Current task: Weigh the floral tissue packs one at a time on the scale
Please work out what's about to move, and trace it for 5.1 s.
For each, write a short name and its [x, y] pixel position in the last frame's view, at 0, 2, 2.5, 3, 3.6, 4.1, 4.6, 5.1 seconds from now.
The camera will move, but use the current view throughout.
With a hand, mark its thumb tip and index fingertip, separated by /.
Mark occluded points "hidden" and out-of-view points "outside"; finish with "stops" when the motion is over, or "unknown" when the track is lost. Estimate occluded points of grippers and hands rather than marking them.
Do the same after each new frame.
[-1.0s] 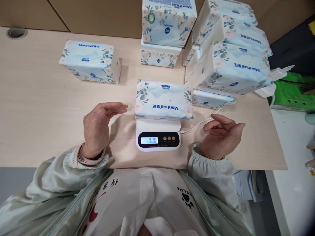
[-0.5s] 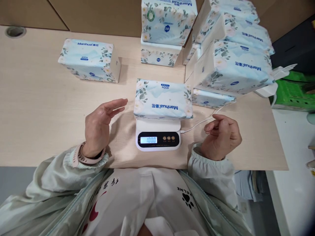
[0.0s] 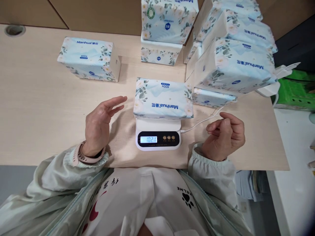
floral tissue pack: [169, 18] [163, 13] outside [162, 104] [162, 101] stops
left hand: [98, 104]/[120, 99] outside/[153, 11] [106, 11]/[141, 36] [124, 118]/[132, 95] [93, 105]/[118, 89] [97, 105]/[120, 95] [101, 107]/[121, 95] [103, 107]/[122, 96]
right hand: [225, 117]/[219, 116] [194, 5]/[190, 14] [201, 50]/[190, 15] [187, 124]/[188, 103] [210, 118]/[204, 114] [216, 117]/[208, 119] [215, 118]/[211, 118] [214, 118]/[212, 116]

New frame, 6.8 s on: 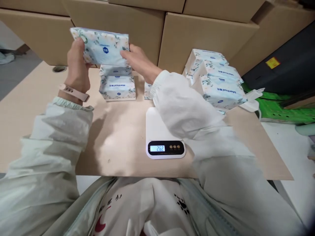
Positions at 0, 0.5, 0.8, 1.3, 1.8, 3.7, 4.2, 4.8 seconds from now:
floral tissue pack: [102, 47] [114, 51] stops
floral tissue pack: [149, 90] [149, 90] [159, 87] [170, 117] [169, 116] [111, 69] stops
floral tissue pack: [221, 92] [221, 92] [221, 92] [221, 92] [221, 92] [221, 92] [221, 92] [170, 117]
left hand: [71, 19]/[80, 57] [123, 54]/[115, 46] [149, 77]/[157, 80] [148, 126]/[155, 114] [124, 117]/[135, 106] [103, 72]/[100, 58] [190, 78]/[196, 78] [145, 136]/[150, 112]

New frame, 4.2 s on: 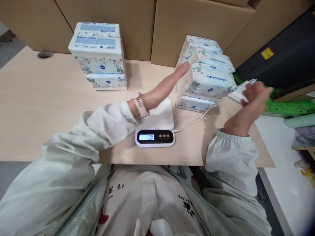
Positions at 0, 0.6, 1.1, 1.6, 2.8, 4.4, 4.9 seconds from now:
floral tissue pack: [209, 81] [159, 105] [159, 105] [159, 105] [159, 105] [146, 64] [151, 61]
left hand: [179, 64]/[186, 64] [131, 122]/[138, 99] [108, 105]/[116, 93] [103, 100]/[114, 93] [73, 103]/[93, 103] unknown
right hand: [274, 85]/[248, 81] [176, 129]/[184, 106] [212, 119]/[204, 112] [210, 120]/[204, 116] [227, 125]/[231, 118] [150, 68]/[156, 55] unknown

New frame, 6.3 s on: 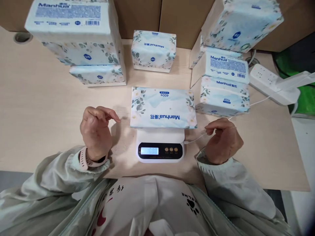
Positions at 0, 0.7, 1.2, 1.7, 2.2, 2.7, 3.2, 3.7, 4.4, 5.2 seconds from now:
floral tissue pack: [163, 108] [163, 108] [168, 74] [152, 17] [154, 15] stops
floral tissue pack: [224, 96] [224, 96] [224, 96] [223, 99] [221, 102] [167, 114] [168, 110] stops
left hand: [91, 113]/[103, 123] [100, 109]/[113, 122] [139, 105]/[143, 88] [143, 20]/[134, 22] [243, 88]/[242, 90] [129, 133]/[148, 108] [103, 100]/[122, 104] [93, 97]/[121, 113] [100, 99]/[121, 114] [106, 103]/[121, 115]
right hand: [230, 128]/[204, 129] [207, 126]/[205, 115] [178, 116]/[216, 60] unknown

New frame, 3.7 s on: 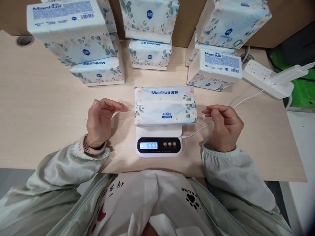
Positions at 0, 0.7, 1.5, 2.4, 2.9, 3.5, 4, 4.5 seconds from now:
floral tissue pack: [165, 106] [165, 106] [165, 106] [153, 63] [146, 62] stops
floral tissue pack: [216, 68] [216, 68] [216, 68] [216, 68] [216, 68] [193, 77] [166, 106] [166, 106]
left hand: [93, 92]/[120, 108] [99, 94]/[120, 109] [105, 98]/[120, 110] unknown
right hand: [213, 108]/[207, 109] [215, 107]/[212, 108] [214, 108]/[212, 107] [172, 58]/[164, 64] [266, 58]/[250, 62] [222, 124]/[224, 82] [221, 113]/[208, 106] [220, 111]/[215, 110]

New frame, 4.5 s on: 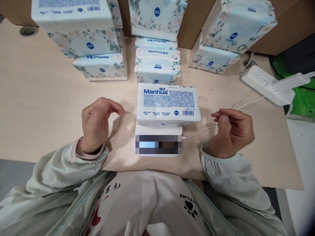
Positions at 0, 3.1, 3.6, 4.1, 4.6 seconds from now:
floral tissue pack: [238, 24] [164, 107] stops
left hand: [109, 100]/[120, 110] [133, 135]/[141, 113] [92, 103]/[107, 96] [70, 102]/[99, 120] [80, 103]/[102, 122]
right hand: [222, 114]/[217, 112] [189, 138]/[191, 109] [225, 122]/[222, 105] [226, 122]/[224, 106] [224, 121]/[222, 109]

